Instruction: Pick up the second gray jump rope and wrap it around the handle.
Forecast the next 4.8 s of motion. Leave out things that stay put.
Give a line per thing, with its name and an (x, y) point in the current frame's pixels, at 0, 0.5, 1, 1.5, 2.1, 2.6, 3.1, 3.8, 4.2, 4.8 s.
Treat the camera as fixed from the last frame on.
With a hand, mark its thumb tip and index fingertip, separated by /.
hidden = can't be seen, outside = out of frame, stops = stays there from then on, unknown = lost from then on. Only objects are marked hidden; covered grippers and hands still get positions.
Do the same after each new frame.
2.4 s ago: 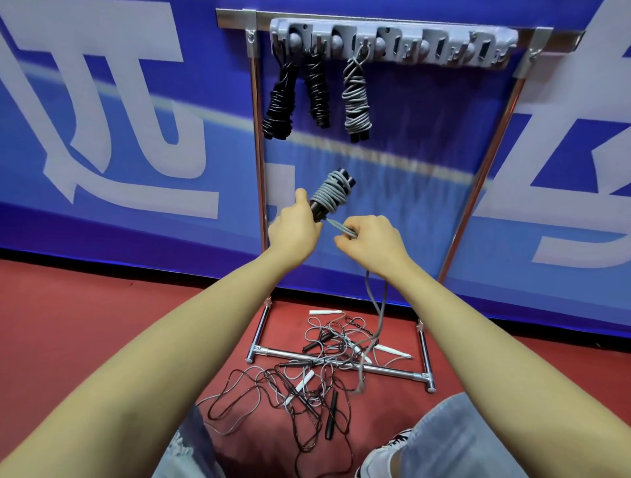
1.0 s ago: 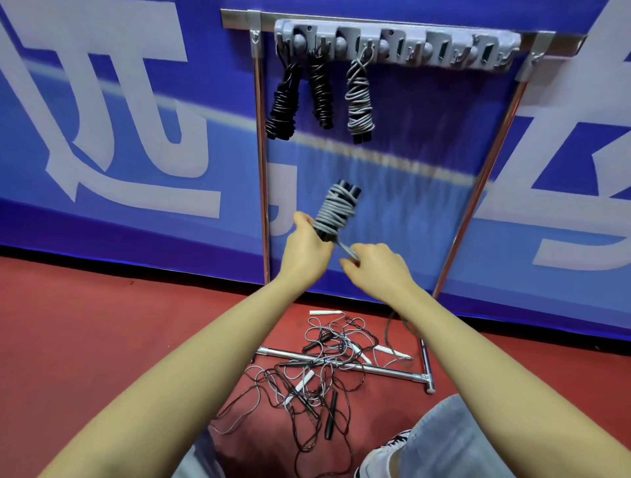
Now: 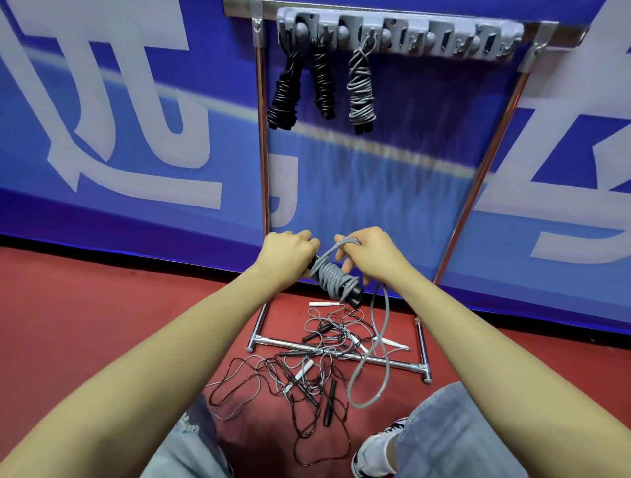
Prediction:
gray jump rope with black handles: (335, 280) (341, 239) (330, 227) (324, 279) (326, 302) (326, 193) (328, 229) (321, 282) (323, 251) (327, 223)
left hand: (312, 277)/(306, 259) (329, 236)/(311, 237) (313, 246)/(299, 239) (300, 262)/(305, 260) (280, 270)/(291, 274) (318, 220)/(303, 216) (287, 232)/(289, 212) (273, 261)/(288, 260) (299, 217)/(311, 192) (324, 250)/(315, 228)
right hand: (338, 236)/(339, 260) (342, 236)/(348, 241) (333, 262)/(352, 268) (340, 259)/(335, 251) (331, 260)/(351, 264) (338, 230)/(347, 236) (315, 255)/(327, 260) (313, 272)/(333, 273) (325, 248)/(336, 252) (339, 238)/(327, 236)

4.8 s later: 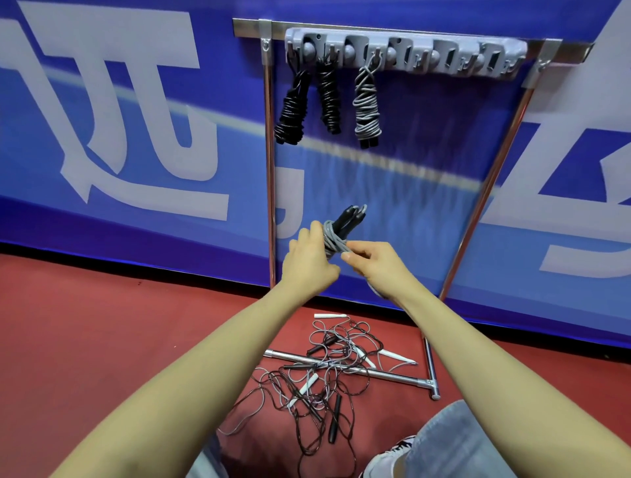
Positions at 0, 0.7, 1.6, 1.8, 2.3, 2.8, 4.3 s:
gray jump rope with black handles: (333, 238) (343, 234) (340, 232) (345, 240) (350, 231) (335, 236) (348, 245)
left hand: (330, 264)/(321, 242) (335, 253)/(328, 212) (356, 244)/(331, 228) (363, 249)/(346, 235) (345, 249)/(333, 205) (340, 257)/(331, 229) (359, 261)/(352, 236)
right hand: (345, 253)/(333, 250) (353, 241)/(343, 244) (375, 238)/(365, 231) (369, 248)/(360, 231) (356, 236)/(353, 225) (355, 244)/(343, 232) (362, 235)/(365, 215)

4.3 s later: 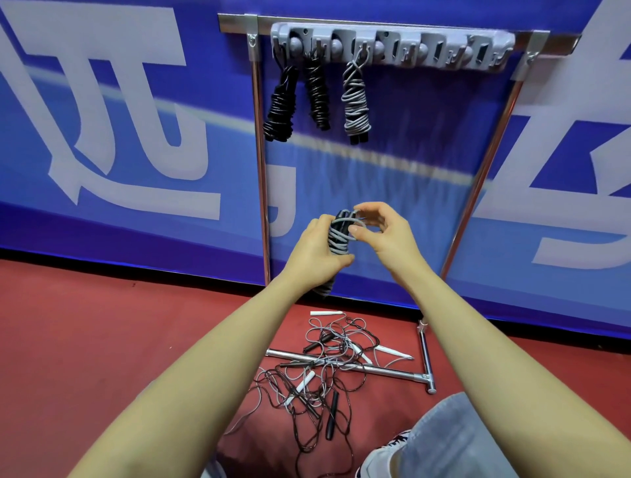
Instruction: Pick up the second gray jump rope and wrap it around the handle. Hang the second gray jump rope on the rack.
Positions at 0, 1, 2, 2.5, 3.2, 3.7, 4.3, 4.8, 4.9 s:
gray jump rope with black handles: (338, 241) (346, 235) (336, 242) (328, 244) (331, 247) (338, 247) (346, 253) (335, 236) (347, 222)
left hand: (350, 258)/(342, 233) (338, 244)/(331, 229) (350, 232)/(336, 242) (350, 235)/(322, 242) (322, 254)/(315, 238) (333, 262)/(328, 249) (342, 267)/(338, 244) (341, 197)/(339, 206) (345, 177)/(345, 189)
right hand: (351, 231)/(354, 211) (352, 241)/(358, 237) (352, 242)/(363, 243) (349, 243)/(354, 231) (344, 249)/(355, 254) (361, 230)/(362, 232) (361, 219)/(360, 235) (355, 182)/(348, 188) (358, 171)/(353, 179)

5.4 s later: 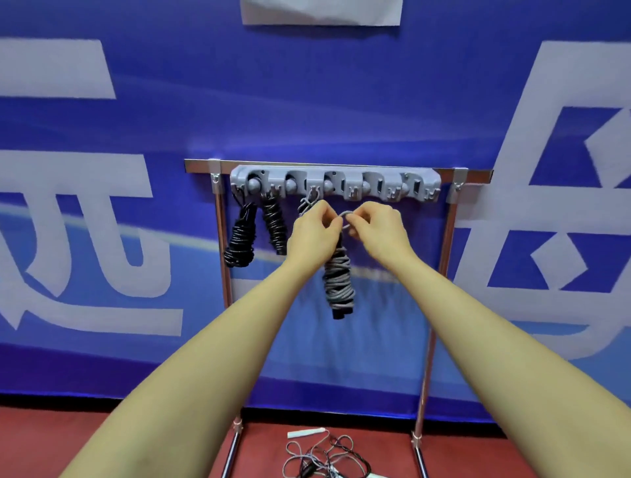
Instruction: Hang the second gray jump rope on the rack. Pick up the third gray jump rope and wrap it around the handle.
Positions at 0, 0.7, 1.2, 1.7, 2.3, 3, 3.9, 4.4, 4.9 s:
gray jump rope with black handles: (338, 276) (357, 247) (351, 231) stops
gray jump rope with white handles: (317, 455) (317, 455) (317, 455) (317, 455) outside (289, 460) (282, 425) (274, 418) (298, 408)
left hand: (340, 217)/(337, 225) (346, 195)/(350, 200) (318, 252)/(325, 250) (256, 398)/(260, 403) outside (286, 446)/(284, 458) (273, 337)/(277, 319) (289, 354)/(289, 369) (285, 333)/(290, 342)
right hand: (347, 212)/(350, 227) (362, 193)/(360, 203) (351, 252)/(343, 258) (288, 389)/(281, 392) outside (299, 447)/(298, 447) (297, 379)/(294, 399) (310, 353)/(306, 358) (307, 366)/(301, 388)

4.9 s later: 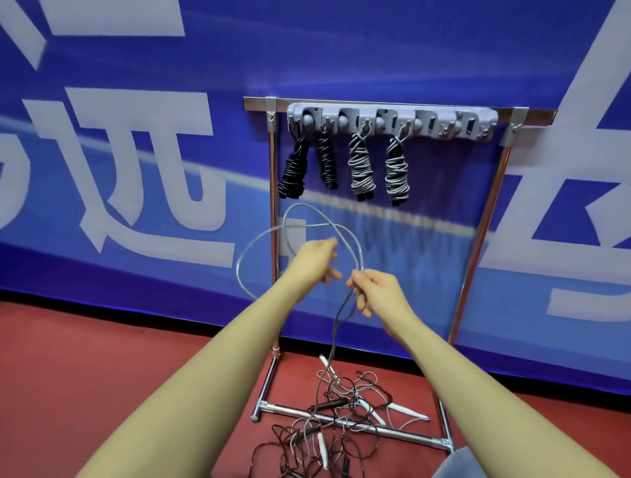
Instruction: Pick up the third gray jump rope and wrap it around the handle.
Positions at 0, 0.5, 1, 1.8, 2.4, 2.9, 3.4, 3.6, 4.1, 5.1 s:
gray jump rope with white handles: (351, 288) (348, 294) (348, 301) (351, 318) (343, 315) (349, 336) (363, 313) (364, 315) (366, 323) (369, 321)
left hand: (337, 242)/(340, 252) (351, 267)/(348, 281) (342, 269)/(349, 271) (346, 247)/(352, 246) (352, 256)/(354, 268) (351, 283)/(350, 288) (355, 286)/(348, 290) (362, 278)/(363, 283) (361, 250)/(357, 260) (353, 290)/(360, 289)
right hand: (354, 273)/(348, 288) (372, 250)/(361, 257) (362, 262)/(354, 273) (362, 274)/(357, 287) (342, 313)/(337, 300) (361, 268)/(359, 281) (386, 242)/(378, 259) (389, 228)/(379, 242) (351, 296)/(347, 299) (382, 243)/(371, 256)

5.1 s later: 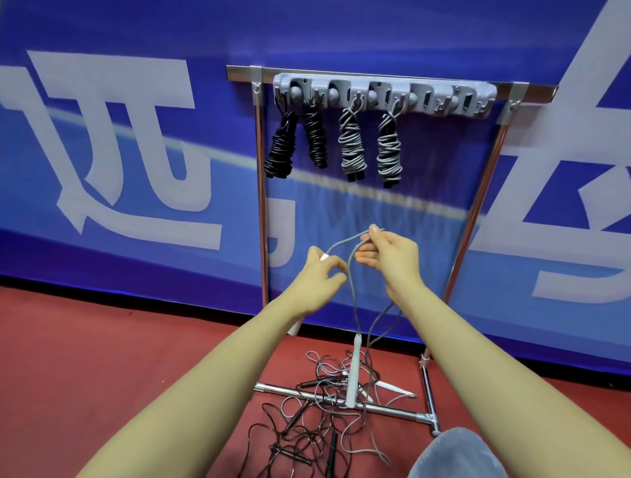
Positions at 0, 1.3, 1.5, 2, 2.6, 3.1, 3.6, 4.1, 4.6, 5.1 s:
gray jump rope with white handles: (355, 306) (329, 276) (324, 277) (327, 268) (325, 269) (310, 281) (298, 280) (308, 270) (291, 278) (297, 265)
left hand: (340, 274)/(348, 273) (325, 287)/(311, 257) (309, 264)/(308, 264) (314, 264)/(320, 249) (324, 263)/(328, 272) (314, 269)/(304, 289) (299, 251)/(294, 271) (322, 245)/(312, 275) (313, 235)/(285, 257) (283, 222)/(282, 234)
right hand: (371, 226)/(360, 239) (350, 239)/(338, 244) (345, 244)/(349, 264) (340, 245)/(328, 265) (335, 244)/(337, 255) (340, 261)/(330, 270) (321, 290)/(328, 296) (314, 284)/(312, 270) (316, 303)/(319, 308) (328, 242)/(327, 272)

